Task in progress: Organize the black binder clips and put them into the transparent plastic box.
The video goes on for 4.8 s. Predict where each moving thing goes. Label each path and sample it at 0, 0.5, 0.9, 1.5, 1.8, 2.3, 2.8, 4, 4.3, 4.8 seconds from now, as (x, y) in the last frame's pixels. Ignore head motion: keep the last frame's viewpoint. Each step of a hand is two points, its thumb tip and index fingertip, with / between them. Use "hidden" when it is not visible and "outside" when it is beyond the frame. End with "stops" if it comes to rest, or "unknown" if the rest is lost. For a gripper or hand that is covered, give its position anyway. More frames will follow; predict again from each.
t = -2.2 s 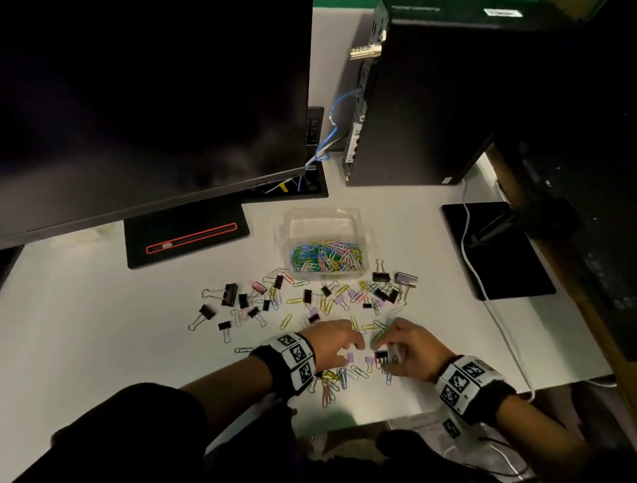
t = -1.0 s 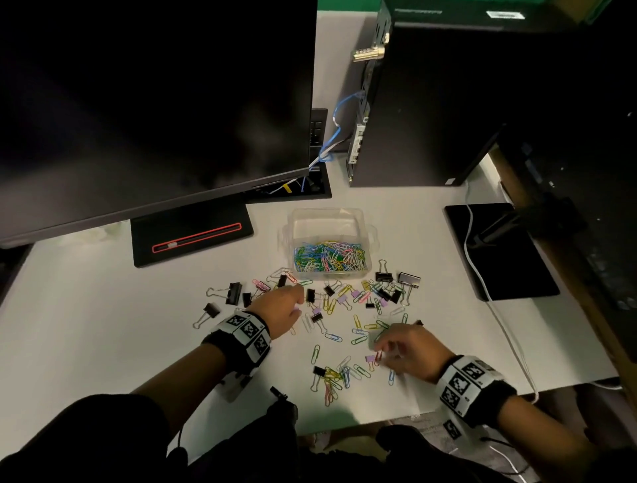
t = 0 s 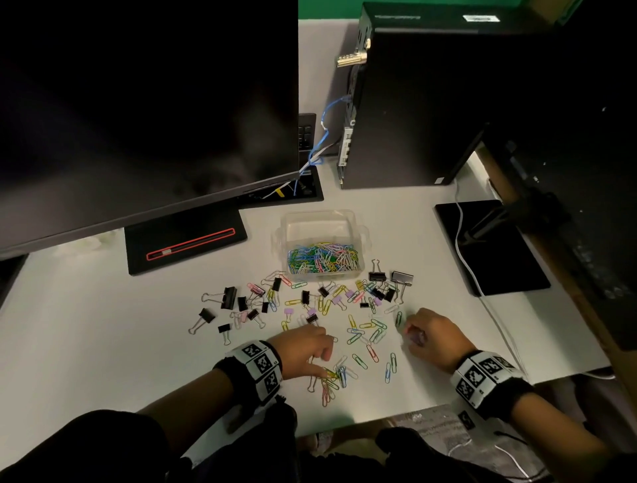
bunch of colored paper clips: hidden (372, 342) (355, 337) (352, 347) (357, 319) (341, 246) hidden hidden hidden hidden
bunch of colored paper clips: hidden hidden hidden hidden hidden hidden (334, 346) (323, 286) (314, 244) hidden
bunch of colored paper clips: hidden hidden hidden hidden hidden (362, 322) (362, 322) (379, 316) (360, 255) hidden
left hand: (328, 373)/(327, 355) (307, 353)/(313, 332) (335, 379)/(334, 318) (322, 353)/(329, 320) (323, 329)/(323, 324) (344, 370)/(335, 324) (335, 359)/(339, 323) (324, 283)/(324, 284) (305, 242)/(314, 238) (308, 316)/(321, 309)
right hand: (408, 347)/(403, 334) (370, 365)/(363, 306) (350, 348)/(349, 329) (344, 368)/(342, 334) (354, 326)/(357, 325) (336, 248)/(336, 242) (359, 360)/(351, 307) (383, 326)/(375, 319) (354, 263)/(350, 259) (348, 313)/(339, 305)

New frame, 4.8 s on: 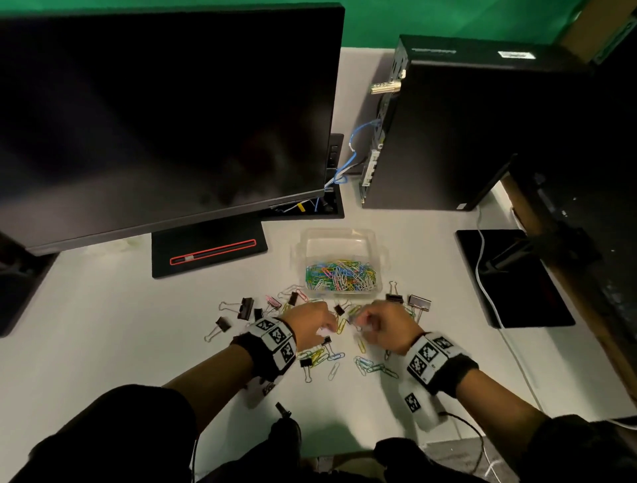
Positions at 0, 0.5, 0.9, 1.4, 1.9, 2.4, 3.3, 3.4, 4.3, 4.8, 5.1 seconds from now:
small black binder clip: (306, 362) (306, 362) (306, 362) (306, 362) (306, 362) (281, 354) hidden hidden hidden hidden hidden
bunch of colored paper clips: (367, 365) (363, 361) (364, 364) (365, 363) (365, 351) (340, 286) hidden hidden hidden hidden hidden
bunch of mostly yellow paper clips: hidden hidden hidden hidden (320, 367) (320, 367) (324, 371) (327, 369) (342, 337) (352, 272) hidden
bunch of colored paper clips: hidden hidden hidden hidden hidden hidden (261, 372) (266, 369) (307, 363) (310, 337) (317, 314)
left hand: (322, 333)/(335, 327) (329, 342)/(341, 334) (324, 326)/(326, 326) (310, 345)/(305, 332) (306, 364)/(311, 352) (282, 358)/(286, 349) (262, 381)/(266, 352) (266, 377)/(270, 352) (302, 358)/(303, 349) (286, 344)/(306, 332) (296, 318)/(311, 315)
right hand: (363, 334)/(355, 325) (365, 364)/(356, 358) (367, 366)/(361, 361) (371, 363)/(365, 363) (369, 352)/(361, 355) (342, 303)/(336, 289) (326, 378)/(311, 349) (332, 379)/(319, 340) (343, 343)/(338, 338) (353, 282)/(348, 268) (384, 345)/(373, 338)

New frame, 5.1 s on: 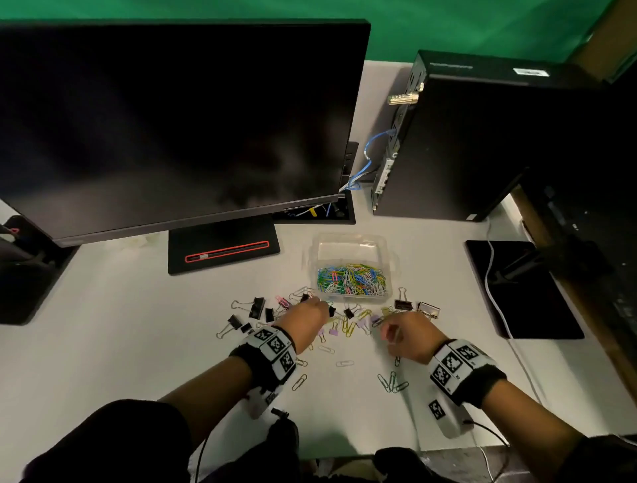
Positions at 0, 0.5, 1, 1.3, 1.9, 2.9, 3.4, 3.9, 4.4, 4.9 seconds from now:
black binder clip: (331, 311) (331, 311) (331, 311) (331, 311) (331, 311) (331, 311) (340, 327) (366, 324) hidden hidden
bunch of colored paper clips: (328, 316) (341, 278) hidden hidden hidden hidden hidden hidden hidden hidden
bunch of green paper clips: (391, 382) (391, 382) (391, 382) (391, 382) (391, 382) (391, 382) (391, 382) (391, 382) (391, 382) (358, 380)
left hand: (306, 319)/(321, 317) (337, 273)/(343, 276) (310, 351)/(322, 332) (317, 350)/(326, 328) (378, 354)/(397, 347) (312, 340)/(332, 325) (308, 338)/(328, 315) (324, 329)/(344, 317) (328, 348)/(358, 342) (302, 394)/(317, 332)
right hand: (393, 349)/(383, 341) (401, 378)/(390, 363) (397, 358)/(394, 355) (396, 360)/(401, 345) (398, 375)/(405, 360) (360, 333)/(342, 313) (356, 345)/(346, 327) (359, 331)/(363, 322) (374, 333)/(368, 333) (355, 357)/(344, 345)

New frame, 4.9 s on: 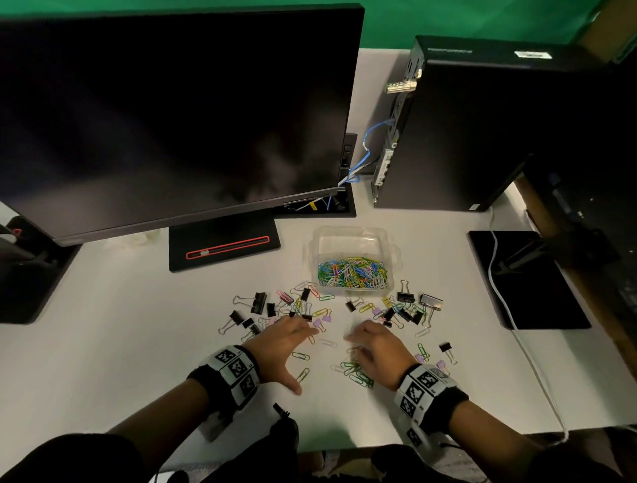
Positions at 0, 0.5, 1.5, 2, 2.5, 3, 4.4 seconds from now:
bunch of green paper clips: (356, 373) (330, 385) (337, 370) (368, 267) hidden hidden hidden
bunch of colored paper clips: (302, 357) (312, 359) (325, 359) (327, 342) (330, 342) (340, 286) hidden
left hand: (305, 387)/(319, 326) (310, 369)/(321, 347) (330, 363)/(330, 344) (320, 331)/(329, 328) (318, 337)/(325, 335) (338, 293)/(343, 289) (335, 314)/(342, 304)
right hand: (358, 351)/(346, 338) (338, 354)/(322, 337) (339, 366)/(339, 357) (368, 276)/(361, 267) (380, 308)/(366, 302) (371, 313)/(364, 317) (367, 306)/(357, 306)

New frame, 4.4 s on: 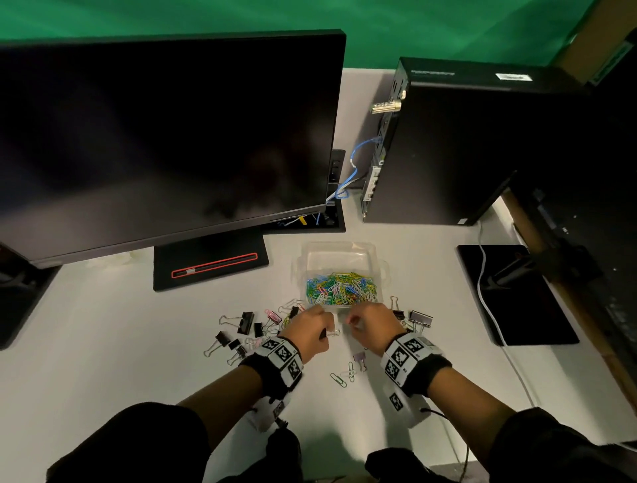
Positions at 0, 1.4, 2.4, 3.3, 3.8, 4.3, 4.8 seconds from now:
bunch of green paper clips: (342, 377) (342, 377) (341, 378) (345, 385) (345, 385) (345, 385) (355, 383)
left hand: (324, 333)/(331, 323) (312, 340)/(315, 324) (330, 354)/(335, 342) (334, 367)/(334, 363) (332, 309)/(333, 313) (343, 313)/(348, 306) (352, 387)/(354, 368)
right hand: (356, 325)/(346, 325) (350, 340)/(331, 321) (348, 377)/(341, 361) (369, 361)/(363, 354) (359, 381)/(354, 368) (366, 367)/(360, 368) (373, 372)/(365, 370)

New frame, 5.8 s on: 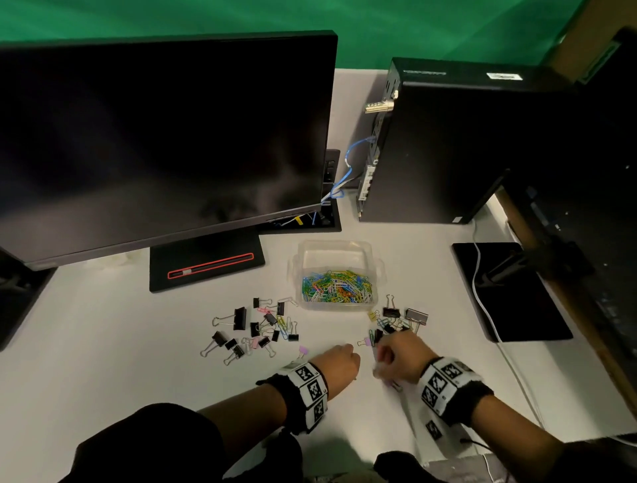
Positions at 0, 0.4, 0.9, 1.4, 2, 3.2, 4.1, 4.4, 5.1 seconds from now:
black binder clip: hidden hidden hidden (421, 332) (421, 332) (421, 332) (384, 343) (389, 345) (399, 350)
bunch of green paper clips: (348, 354) (343, 336) (337, 313) hidden hidden hidden hidden hidden hidden
left hand: (340, 365)/(340, 365) (335, 362)/(342, 356) (334, 318)/(337, 312) (348, 283)/(358, 276) (378, 343)/(394, 336) (365, 340)/(368, 331) (366, 328)/(357, 320) (349, 287)/(350, 292) (388, 351)/(382, 344)
right hand: (376, 372)/(379, 365) (381, 371)/(377, 374) (360, 286)/(360, 286) (414, 321)/(408, 320) (413, 333)/(411, 334) (395, 316)/(391, 314) (384, 356)/(381, 336) (384, 354)/(383, 344) (413, 344)/(413, 331)

